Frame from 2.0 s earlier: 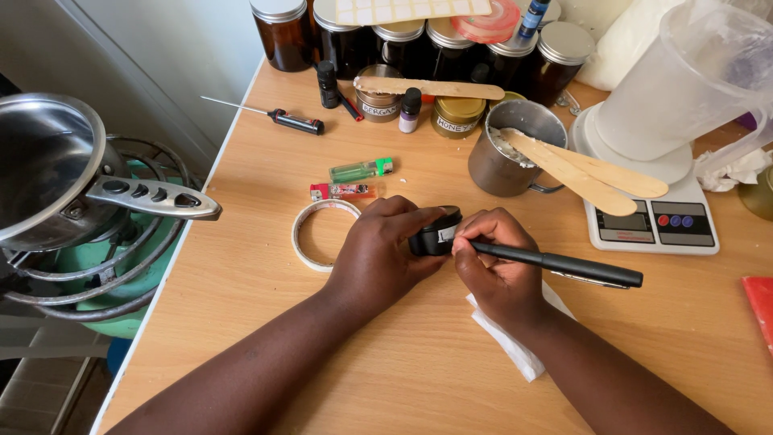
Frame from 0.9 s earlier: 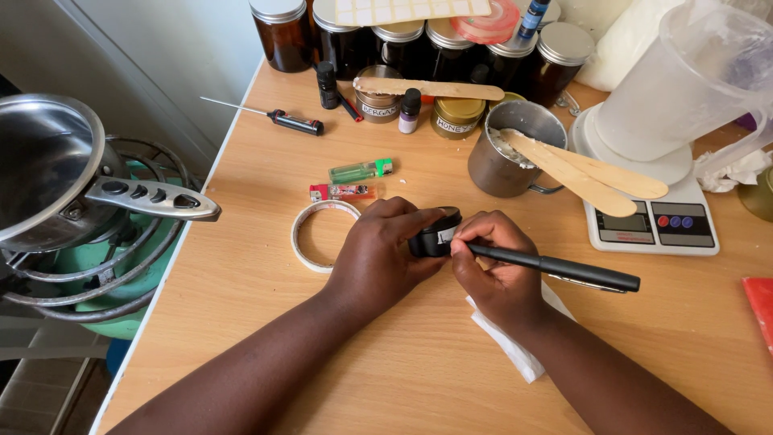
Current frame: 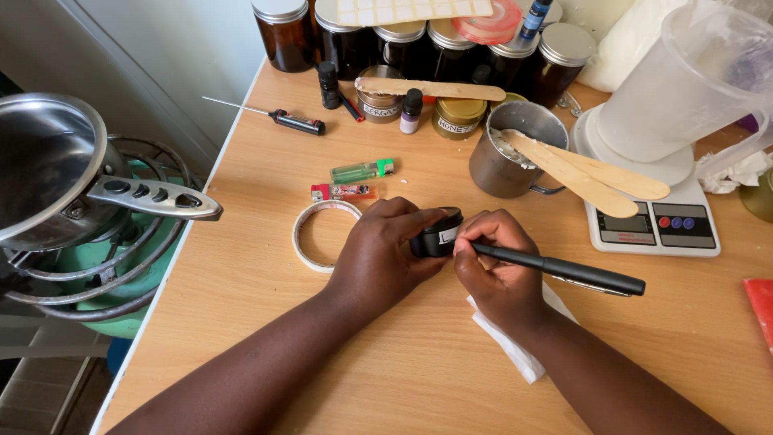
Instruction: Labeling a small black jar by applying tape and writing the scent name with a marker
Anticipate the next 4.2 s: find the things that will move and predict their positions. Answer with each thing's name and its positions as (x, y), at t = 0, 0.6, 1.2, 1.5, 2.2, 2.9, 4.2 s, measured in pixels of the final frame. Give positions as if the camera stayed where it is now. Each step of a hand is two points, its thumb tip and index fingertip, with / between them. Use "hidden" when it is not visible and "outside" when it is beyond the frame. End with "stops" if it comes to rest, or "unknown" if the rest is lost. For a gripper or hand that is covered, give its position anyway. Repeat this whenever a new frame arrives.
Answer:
black marker pen: (552, 266) (559, 250) (552, 257) stops
left hand: (445, 258)/(447, 209) (442, 258)/(446, 211) (440, 258)/(433, 221) stops

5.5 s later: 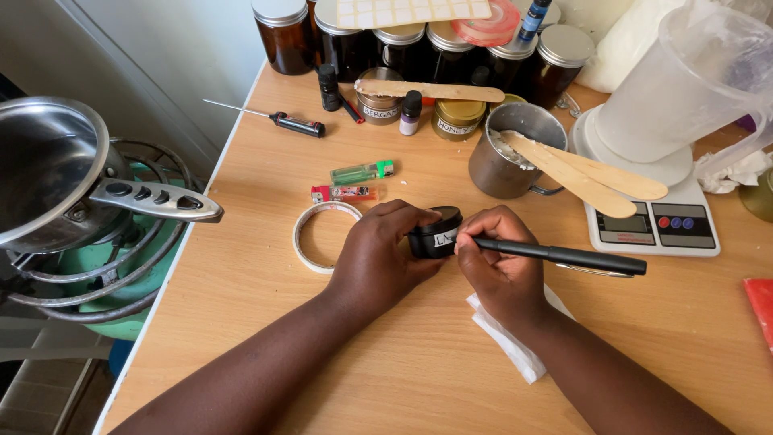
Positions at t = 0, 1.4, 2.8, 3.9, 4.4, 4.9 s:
black marker pen: (553, 254) (550, 261) (545, 269) stops

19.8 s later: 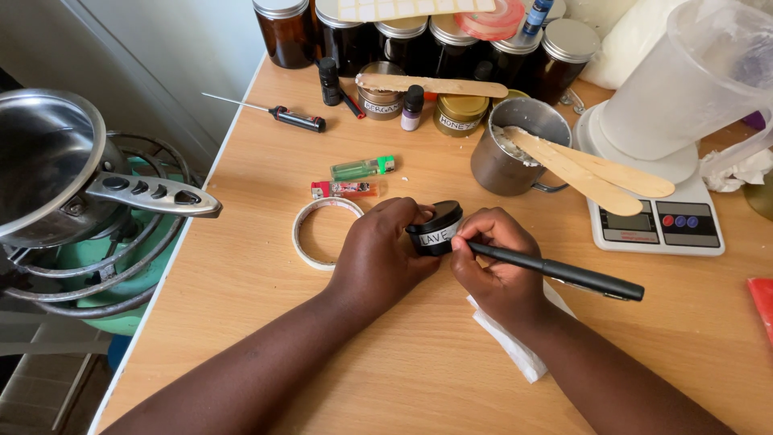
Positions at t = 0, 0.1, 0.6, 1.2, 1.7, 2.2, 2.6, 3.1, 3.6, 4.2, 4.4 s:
black marker pen: (550, 268) (551, 271) (553, 265) (560, 250) (560, 251) (548, 273) (543, 280) (547, 277) (559, 258) stops
left hand: (439, 256)/(420, 229) (439, 257)/(420, 229) (441, 256)/(420, 228) (435, 254)/(425, 219) (447, 259)/(439, 214) (447, 253)/(433, 211) (449, 253)/(434, 213) (448, 253)/(435, 212) (445, 257)/(435, 215) stops
right hand: (456, 238)/(466, 239) (458, 237)/(467, 238) (460, 237)/(470, 238) (473, 231)/(479, 232) (472, 229)/(478, 228) (455, 240)/(463, 239) (455, 237)/(461, 240) (463, 237)/(468, 238) (469, 233)/(476, 234) (464, 234)/(473, 233) (463, 234)/(473, 235)

